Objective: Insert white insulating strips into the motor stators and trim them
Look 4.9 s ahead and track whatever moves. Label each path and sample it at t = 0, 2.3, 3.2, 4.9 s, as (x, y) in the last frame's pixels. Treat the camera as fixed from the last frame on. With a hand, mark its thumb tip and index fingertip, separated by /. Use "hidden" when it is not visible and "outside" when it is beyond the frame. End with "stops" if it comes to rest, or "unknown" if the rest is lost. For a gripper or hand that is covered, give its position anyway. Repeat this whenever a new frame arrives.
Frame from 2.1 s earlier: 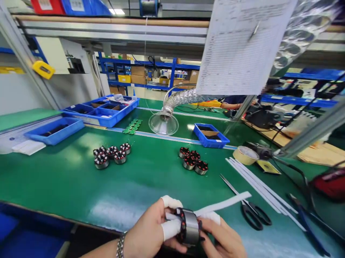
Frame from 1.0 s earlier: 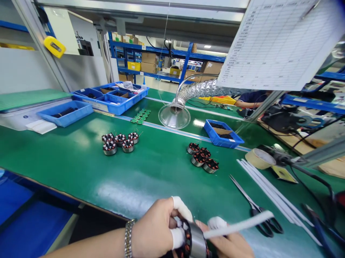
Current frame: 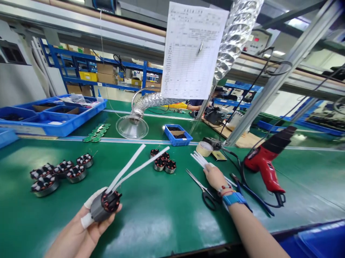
motor stator with copper windings: (105, 205) (143, 257) outside (133, 222)
white insulating strip: (204, 163) hidden (181, 253) (178, 196)
left hand: (107, 203)/(104, 183) (139, 257)/(139, 236) (137, 257)/(139, 238) (131, 223)/(136, 202)

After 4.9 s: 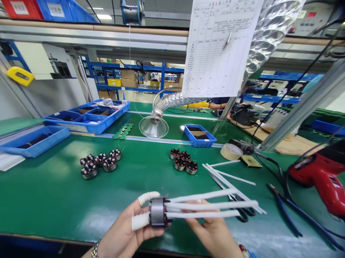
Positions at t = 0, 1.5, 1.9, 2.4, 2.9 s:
motor stator with copper windings: (158, 212) (174, 239) (172, 241) (172, 247) (170, 242)
white insulating strip: (213, 206) hidden hidden hidden (205, 208)
left hand: (157, 212)/(160, 195) (169, 242)/(168, 221) (166, 242)/(166, 224) (166, 250)/(169, 228) (164, 241)/(164, 222)

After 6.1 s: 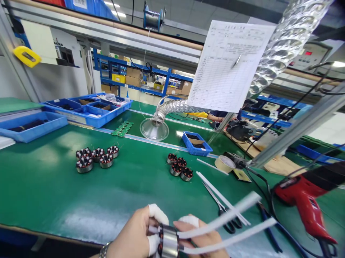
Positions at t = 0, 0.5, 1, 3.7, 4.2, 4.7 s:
motor stator with copper windings: (169, 242) (172, 245) (168, 243) (171, 250) (169, 252) (152, 211)
white insulating strip: (221, 220) (222, 224) (223, 227) hidden hidden hidden
left hand: (165, 247)/(165, 228) (167, 249)/(169, 226) (164, 242)/(166, 223) (162, 251)/(167, 232) (163, 257)/(166, 235) (144, 206)/(154, 196)

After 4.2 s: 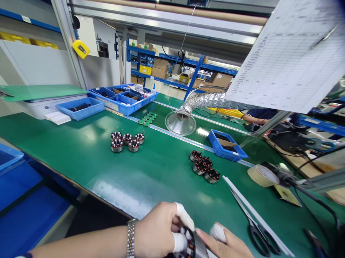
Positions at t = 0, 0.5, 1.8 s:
motor stator with copper windings: (195, 247) (179, 202) (174, 192)
black-handled scissors: (251, 222) (263, 222) hidden
bunch of white insulating strips: hidden (226, 211) (184, 183)
left hand: (189, 248)/(192, 229) (172, 194)/(180, 188) (173, 202)/(177, 177)

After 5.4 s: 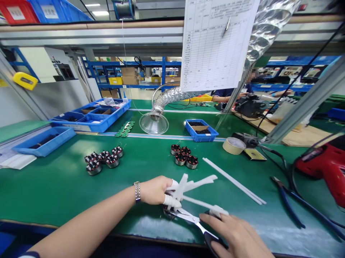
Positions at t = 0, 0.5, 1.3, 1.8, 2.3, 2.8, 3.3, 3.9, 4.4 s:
motor stator with copper windings: (170, 209) (174, 207) (174, 207) (173, 204) (142, 172) (122, 152) stops
motor stator with copper windings: (180, 159) (180, 159) (180, 159) (180, 159) (180, 159) (180, 159) (180, 159) (158, 191) (159, 205)
black-handled scissors: (195, 220) (198, 220) (203, 199) stops
bunch of white insulating strips: (183, 188) (171, 174) (207, 183) (225, 168) (216, 171) (221, 173) stops
white insulating strip: hidden hidden hidden hidden hidden hidden hidden (203, 187) (176, 201)
left hand: (182, 211)/(180, 204) (179, 188)/(176, 200) (199, 196)/(199, 194) (172, 212)/(179, 199) (133, 157)/(133, 152) (173, 168)/(176, 156) (157, 185)/(156, 172) (159, 200)/(162, 180) (156, 196)/(162, 195)
right hand: (219, 238)/(200, 219) (219, 234)/(202, 218) (213, 197)/(196, 181) (233, 174)/(230, 170) (221, 175)/(219, 171) (227, 176)/(224, 172) (234, 174)/(227, 169) (213, 189)/(206, 187) (191, 204)/(183, 203)

